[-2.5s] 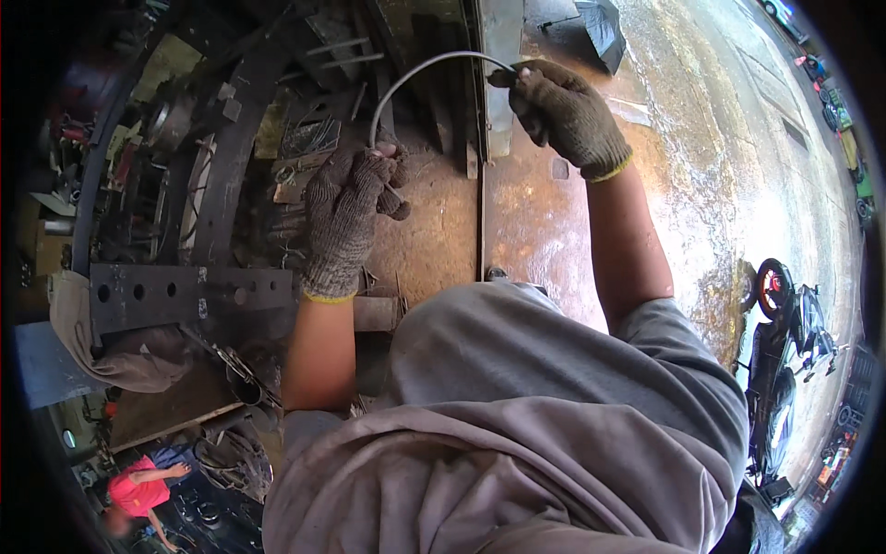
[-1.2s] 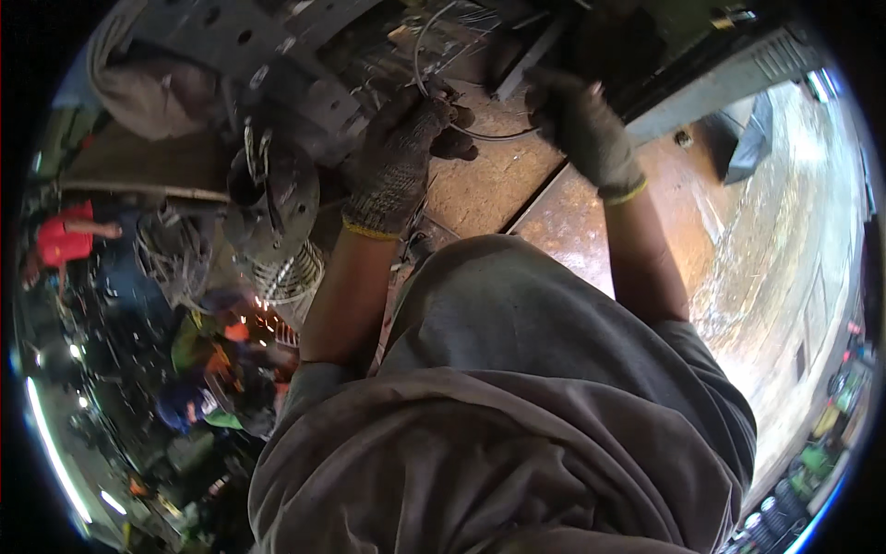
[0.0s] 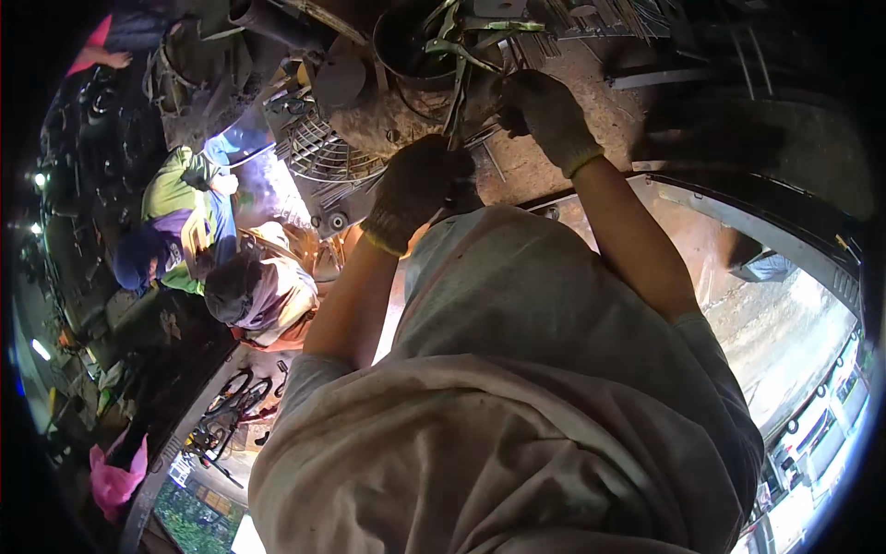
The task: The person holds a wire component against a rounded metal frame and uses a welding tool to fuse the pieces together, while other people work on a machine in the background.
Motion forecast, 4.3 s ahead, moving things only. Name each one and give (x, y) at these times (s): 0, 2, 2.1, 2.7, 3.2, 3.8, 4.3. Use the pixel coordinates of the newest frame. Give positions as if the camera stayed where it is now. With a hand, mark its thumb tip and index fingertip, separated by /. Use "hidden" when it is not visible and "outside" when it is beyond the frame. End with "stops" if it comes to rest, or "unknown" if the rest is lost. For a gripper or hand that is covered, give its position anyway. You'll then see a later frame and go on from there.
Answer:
left hand: (462, 157)/(456, 156) (449, 74)/(442, 65) (450, 75)/(442, 66) (425, 77)/(414, 54) (441, 80)/(429, 59) (448, 77)/(437, 66) (455, 76)/(437, 64)
right hand: (505, 88)/(497, 92) (517, 17)/(493, 3) (515, 19)/(490, 5) (536, 15)/outside (533, 6)/outside (478, 4)/outside (469, 3)/outside

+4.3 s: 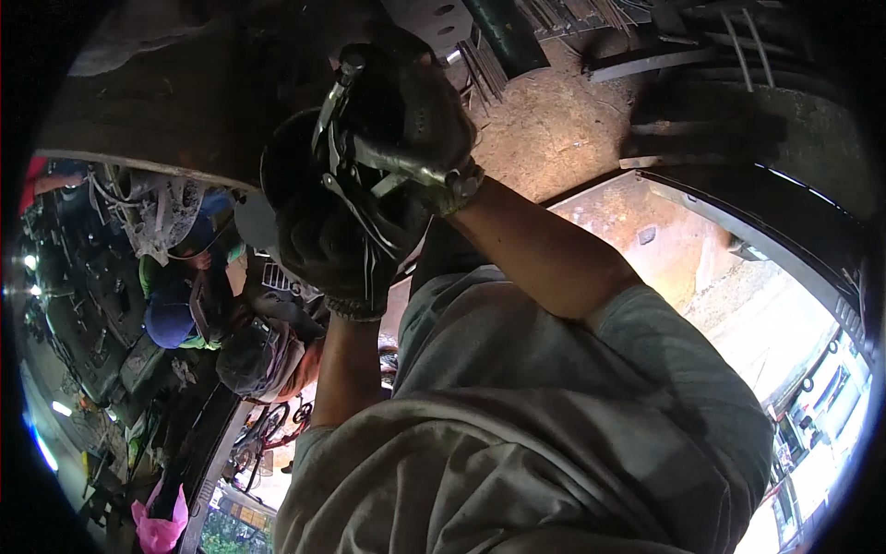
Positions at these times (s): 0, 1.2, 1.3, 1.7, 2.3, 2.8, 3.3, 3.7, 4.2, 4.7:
curved metal wire: hidden hidden hidden (536, 320) (776, 410) (786, 442) (795, 452) (800, 449) (798, 452) (803, 423)
left hand: (374, 194)/(344, 194) (343, 260)/(310, 254) (356, 267)/(330, 254) (483, 322)/(465, 314) (720, 418)/(720, 397) (753, 468)/(774, 422) (741, 480)/(780, 446) (751, 488)/(787, 452) (747, 472)/(787, 453) (749, 437)/(775, 410)
right hand: (363, 94)/(370, 59) (421, 159)/(418, 133) (438, 170)/(428, 150) (652, 284)/(636, 246) (737, 432)/(732, 413) (741, 449)/(743, 431) (750, 449)/(761, 431) (753, 436)/(768, 419) (754, 445)/(754, 433) (763, 433)/(760, 403)

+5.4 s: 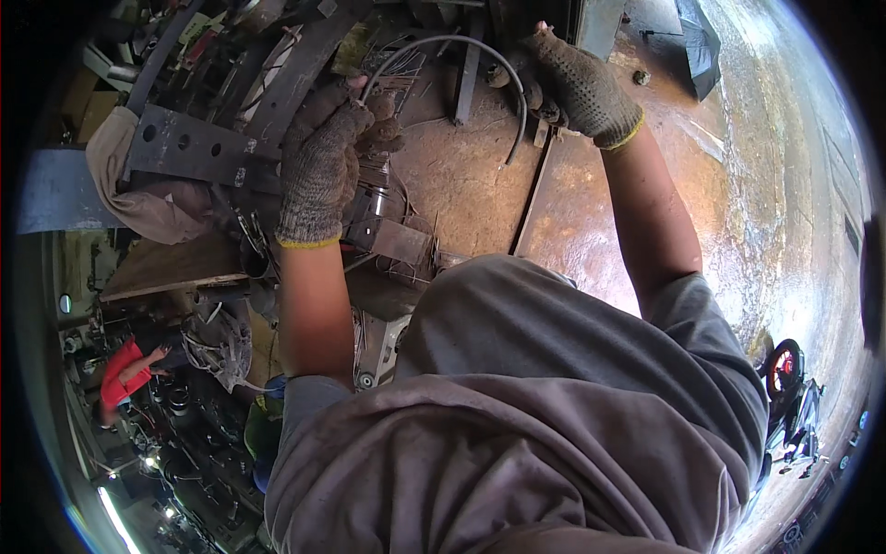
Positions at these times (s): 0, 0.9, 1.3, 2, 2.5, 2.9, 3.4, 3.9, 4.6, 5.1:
curved metal wire: (473, 42) (397, 96) (448, 137) (355, 277) (333, 280) (326, 273) hidden hidden hidden hidden
left hand: (354, 112)/(360, 84) (370, 194)/(373, 165) (383, 232)/(376, 201) (337, 283)/(340, 278) (310, 293)/(310, 288) (316, 291)/(310, 288) (284, 274)/(260, 273) (291, 256)/(270, 251) (283, 264)/(272, 258) (293, 263)/(279, 259)
right hand: (533, 52)/(512, 39) (482, 85)/(463, 78) (446, 130)/(420, 112) (381, 261)/(357, 266) (328, 241)/(332, 244) (309, 235)/(313, 242) (319, 231)/(315, 226) (311, 229)/(313, 226) (291, 192)/(281, 193) (301, 192)/(287, 207)

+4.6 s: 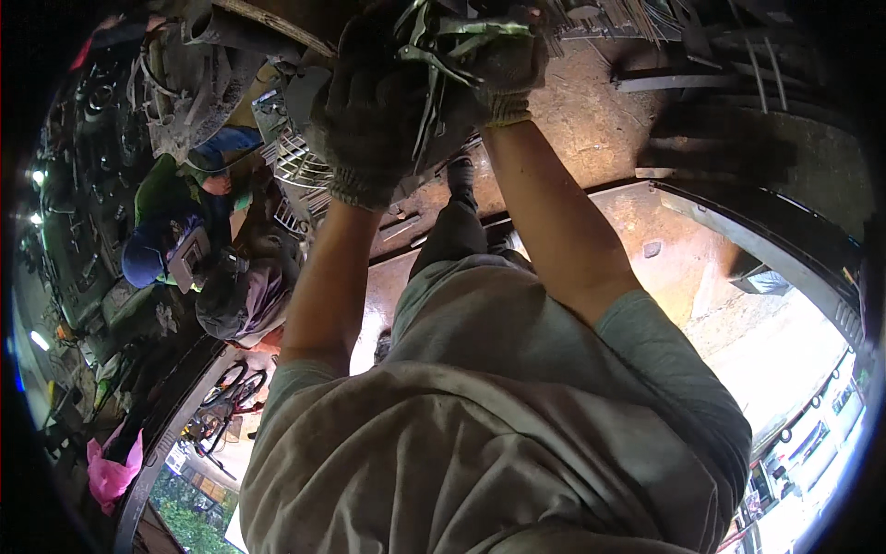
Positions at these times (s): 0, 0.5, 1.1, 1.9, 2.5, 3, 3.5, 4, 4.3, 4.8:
curved metal wire: hidden hidden hidden hidden (434, 167) hidden hidden hidden hidden (364, 173)
left hand: (408, 88)/(403, 66) (422, 101)/(412, 79) (423, 91)/(412, 59) (446, 258)/(428, 227) (416, 198)/(412, 173) (439, 143)/(423, 128) (451, 134)/(430, 117) (462, 149)/(446, 138) (433, 207)/(433, 192) (327, 178)/(335, 165)
right hand: (521, 17)/outside (515, 21)/(470, 7) (480, 63)/(480, 61) (443, 249)/(439, 223) (461, 145)/(458, 129) (461, 94)/(466, 97) (466, 82)/(470, 88) (483, 94)/(483, 87) (469, 145)/(457, 119) (398, 183)/(400, 159)

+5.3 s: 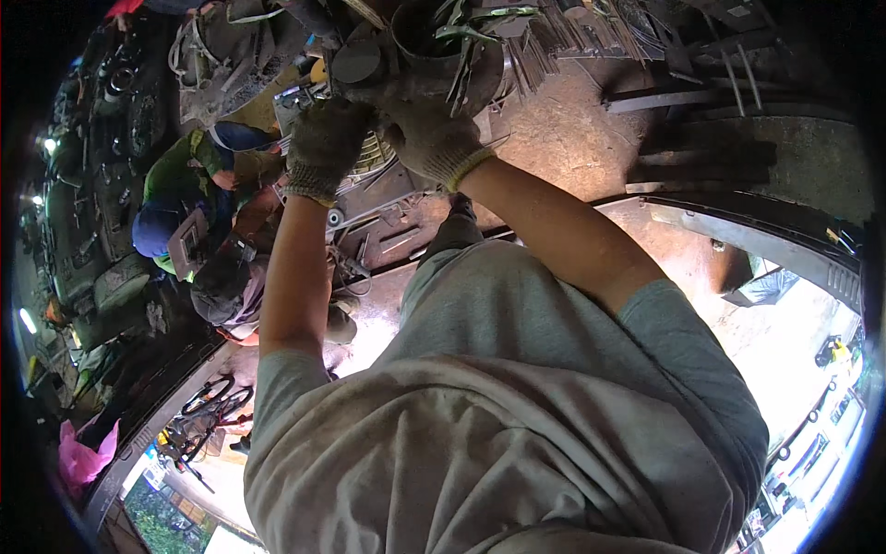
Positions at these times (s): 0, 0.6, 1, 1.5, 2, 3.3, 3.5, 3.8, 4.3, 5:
curved metal wire: hidden hidden hidden (438, 87) (460, 275) (410, 410) (429, 406) (367, 426) (311, 419) (187, 347)
left hand: (364, 119)/(368, 114) (368, 122)/(373, 120) (250, 174)/(256, 160) (350, 286)/(356, 181) (428, 396)/(411, 341) (443, 426)/(442, 426) (462, 418)/(460, 420) (391, 435)/(391, 434) (332, 437)/(331, 433) (195, 369)/(199, 367)
right hand: (393, 130)/(391, 114) (390, 130)/(380, 107) (415, 179)/(394, 105) (591, 131)/(568, 119) (633, 206)/(552, 211) (482, 277)/(490, 270) (410, 280)/(412, 270) (280, 338)/(271, 329) (262, 330)/(240, 319) (263, 334)/(254, 314)

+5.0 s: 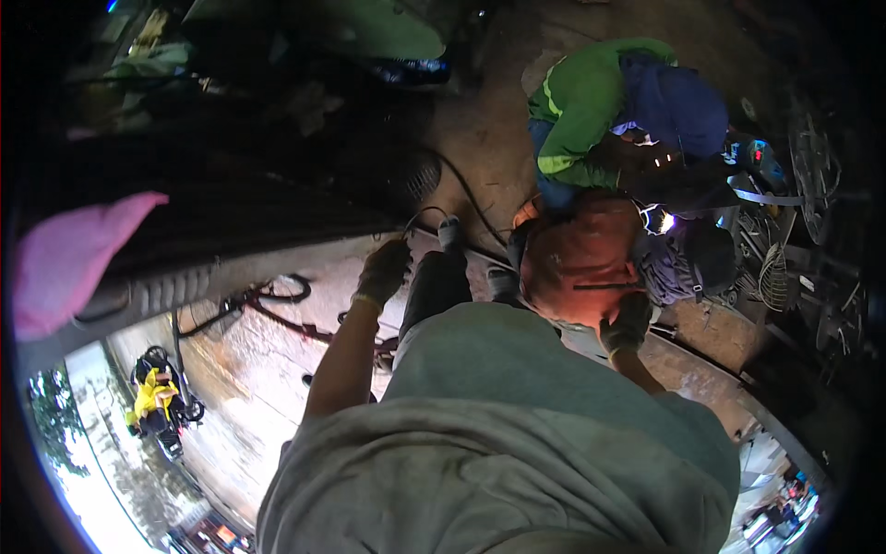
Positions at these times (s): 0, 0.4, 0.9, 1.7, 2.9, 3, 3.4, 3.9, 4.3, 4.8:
curved metal wire: (422, 211) (445, 133) (482, 27) outside (729, 4) (741, 8) hidden hidden hidden hidden
left hand: (404, 253)/(408, 255) (404, 155)/(406, 153) (436, 44)/(442, 40) outside outside outside unknown
right hand: (607, 318)/(628, 295) (604, 309)/(637, 300) (550, 88)/(567, 85) (602, 82)/(613, 87) (728, 9)/(722, 11) (742, 14)/(736, 16) (774, 26)/(774, 30) unknown

